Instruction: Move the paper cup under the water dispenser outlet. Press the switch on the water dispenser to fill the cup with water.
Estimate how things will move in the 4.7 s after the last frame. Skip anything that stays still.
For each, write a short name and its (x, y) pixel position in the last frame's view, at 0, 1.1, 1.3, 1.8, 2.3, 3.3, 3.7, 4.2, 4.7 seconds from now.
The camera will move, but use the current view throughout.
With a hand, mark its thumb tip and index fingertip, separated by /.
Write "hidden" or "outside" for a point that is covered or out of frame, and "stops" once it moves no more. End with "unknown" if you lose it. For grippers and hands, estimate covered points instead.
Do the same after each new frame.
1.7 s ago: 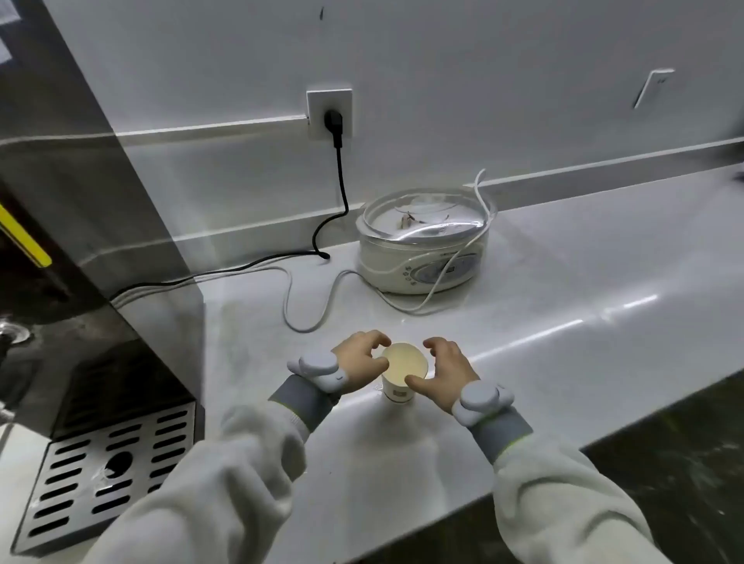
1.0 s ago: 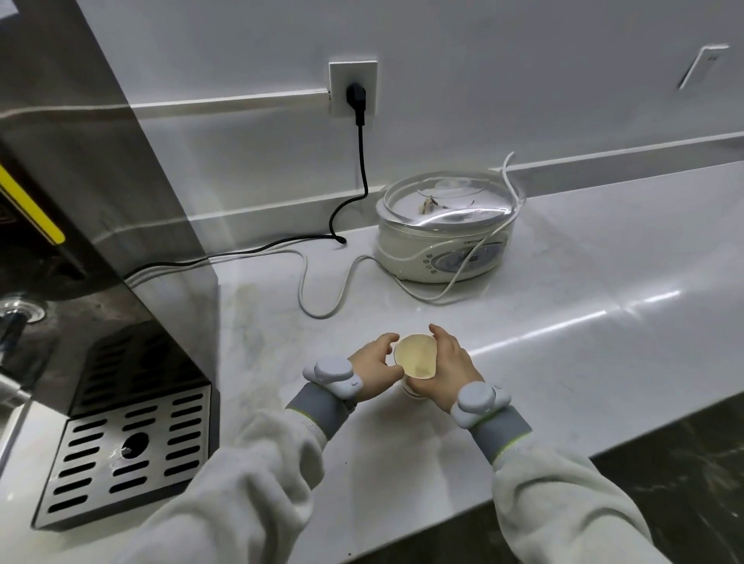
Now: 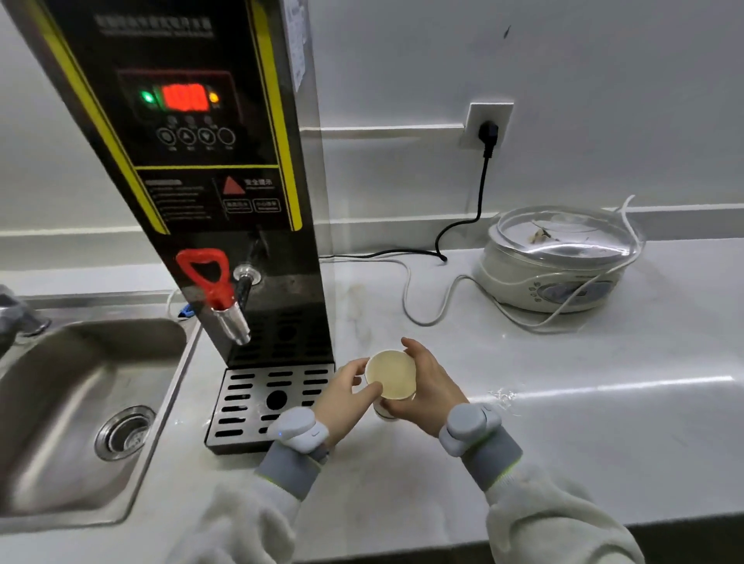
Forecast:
white paper cup: (391, 381) (249, 384) (249, 383) (245, 391) stops
red dispenser tap lever: (209, 277) (209, 277) (209, 277) (209, 277) (196, 271) (187, 283) stops
left hand: (383, 384)/(378, 363) (241, 398)/(242, 370) (240, 399)/(243, 371) (215, 363)/(214, 326) (196, 286)/(193, 233) (171, 280)/(195, 260) (167, 279)/(192, 258) stops
right hand: (376, 396)/(402, 335) (234, 404)/(261, 343) (229, 404)/(261, 337) (233, 379)/(270, 303) (215, 263)/(206, 218) (199, 266)/(194, 261) stops

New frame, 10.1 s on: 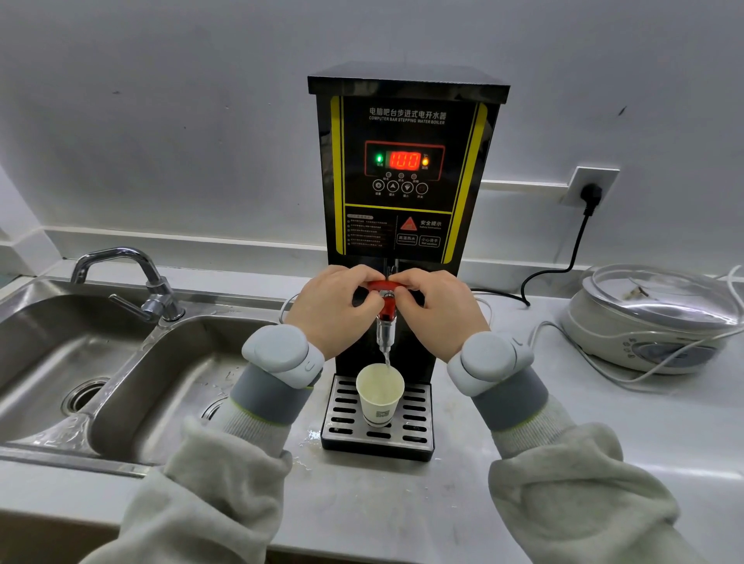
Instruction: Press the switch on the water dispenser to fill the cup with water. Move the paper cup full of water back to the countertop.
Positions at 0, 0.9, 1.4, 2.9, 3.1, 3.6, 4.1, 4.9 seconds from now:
left hand: (375, 288)/(385, 277) (375, 287)/(386, 276) (374, 288)/(385, 276) (374, 288)/(385, 277) (375, 287)/(386, 276) (375, 286)/(386, 273) (377, 286)/(373, 249) (329, 370)/(326, 351)
right hand: (395, 283)/(382, 277) (396, 284)/(383, 278) (396, 284)/(383, 277) (396, 285)/(383, 278) (396, 284)/(383, 277) (397, 283)/(384, 277) (396, 288)/(405, 253) (386, 401)/(413, 363)

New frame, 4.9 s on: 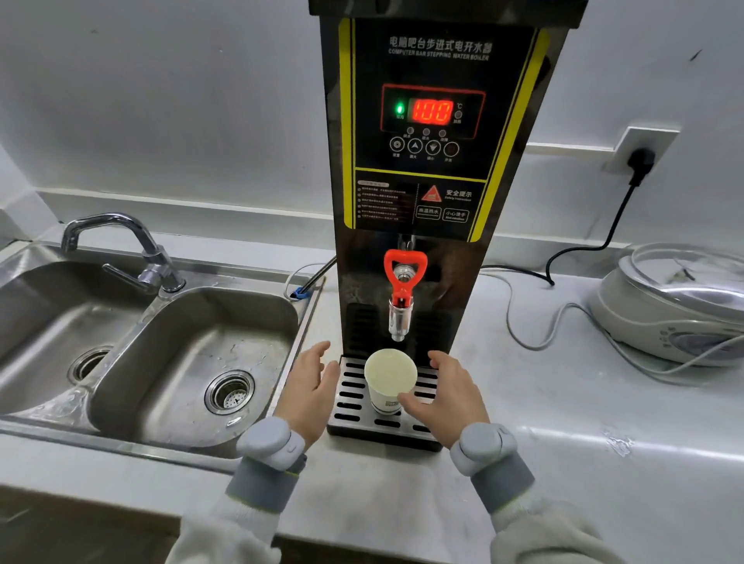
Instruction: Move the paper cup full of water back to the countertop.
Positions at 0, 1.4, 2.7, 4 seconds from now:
white paper cup: (389, 380) (386, 376) (480, 389) (522, 350)
left hand: (334, 359)/(331, 335) (328, 373)/(334, 358) (435, 396)/(445, 390) (504, 358)/(493, 340)
right hand: (397, 393)/(427, 351) (369, 386)/(400, 337) (462, 396)/(495, 342) (505, 359)/(530, 318)

